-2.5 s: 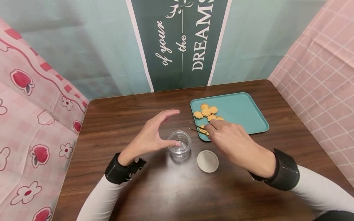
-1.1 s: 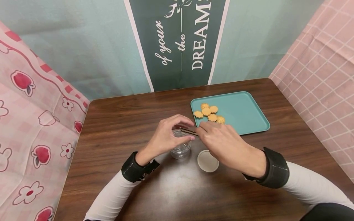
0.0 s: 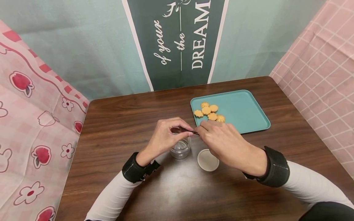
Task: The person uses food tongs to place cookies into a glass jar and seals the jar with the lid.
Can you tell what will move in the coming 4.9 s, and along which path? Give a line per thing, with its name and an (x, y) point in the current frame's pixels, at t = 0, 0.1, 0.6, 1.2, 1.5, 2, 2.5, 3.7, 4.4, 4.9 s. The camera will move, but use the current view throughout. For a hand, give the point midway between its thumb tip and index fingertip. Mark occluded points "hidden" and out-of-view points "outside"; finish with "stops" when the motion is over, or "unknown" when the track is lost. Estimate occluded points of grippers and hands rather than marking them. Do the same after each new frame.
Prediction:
thin metal food tongs: (194, 132) (194, 132) (194, 132) (191, 130) (190, 131) (191, 132) (193, 134) (195, 135) (207, 127) (221, 123)
left hand: (197, 134) (197, 134) (194, 133) (183, 130) (180, 131) (183, 132) (185, 134) (188, 135) (181, 131) (179, 139)
right hand: (208, 134) (208, 134) (205, 136) (207, 130) (205, 132) (200, 133) (198, 133) (205, 144) (220, 135) (231, 133)

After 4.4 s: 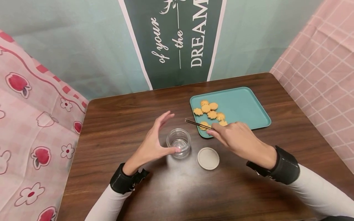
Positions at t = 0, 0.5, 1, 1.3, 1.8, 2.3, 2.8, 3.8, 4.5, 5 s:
thin metal food tongs: (206, 127) (220, 124) (224, 127) (229, 129) (235, 130) (234, 133) (231, 137) (227, 138) stops
left hand: (180, 132) (177, 139) (177, 142) (179, 143) (179, 142) (180, 145) (181, 146) (181, 146) stops
right hand: (219, 136) (231, 134) (231, 134) (234, 133) (243, 135) (243, 142) (238, 144) stops

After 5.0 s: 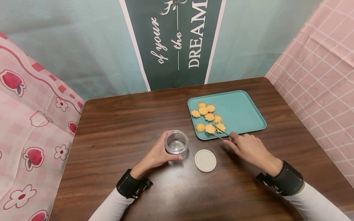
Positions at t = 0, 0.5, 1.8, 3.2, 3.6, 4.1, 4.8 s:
thin metal food tongs: (225, 136) (226, 134) (206, 137) (197, 145) (198, 140) (212, 127) (217, 126)
flower-shaped yellow cookie: (210, 129) (210, 126) (186, 130) (179, 147) stops
right hand: (233, 144) (234, 142) (214, 147) (207, 154) (209, 150) (221, 136) (226, 134)

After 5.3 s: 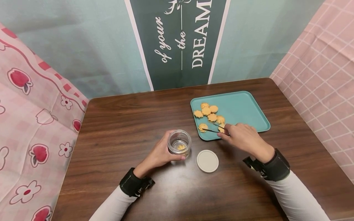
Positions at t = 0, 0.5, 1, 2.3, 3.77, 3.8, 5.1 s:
thin metal food tongs: (220, 129) (218, 132) (217, 131) (220, 129) (219, 129) (219, 129) (204, 145)
round swirl yellow cookie: (203, 128) (203, 128) (203, 128) (205, 125) (201, 121) (200, 121) (184, 138)
right hand: (228, 137) (228, 139) (226, 139) (229, 137) (229, 137) (229, 138) (215, 153)

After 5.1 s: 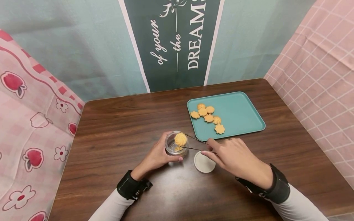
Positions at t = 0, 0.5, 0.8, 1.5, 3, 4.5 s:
thin metal food tongs: (200, 145) (198, 146) (198, 146) (214, 128) (232, 131) (232, 137)
round swirl yellow cookie: (180, 139) (178, 140) (178, 144) (173, 145) stops
right hand: (210, 154) (208, 153) (207, 153) (224, 137) (242, 140) (241, 145)

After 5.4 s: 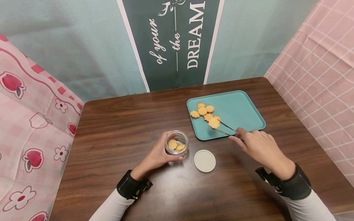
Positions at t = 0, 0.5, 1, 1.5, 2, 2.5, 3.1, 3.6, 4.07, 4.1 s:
thin metal food tongs: (230, 132) (223, 131) (208, 138) (199, 145) (197, 145) (201, 141) (224, 128) (232, 125) stops
flower-shaped yellow cookie: (214, 123) (206, 123) (189, 132) (180, 138) (177, 141) (174, 146) stops
right hand: (240, 139) (234, 141) (220, 149) (211, 152) (209, 153) (211, 148) (233, 136) (241, 133) stops

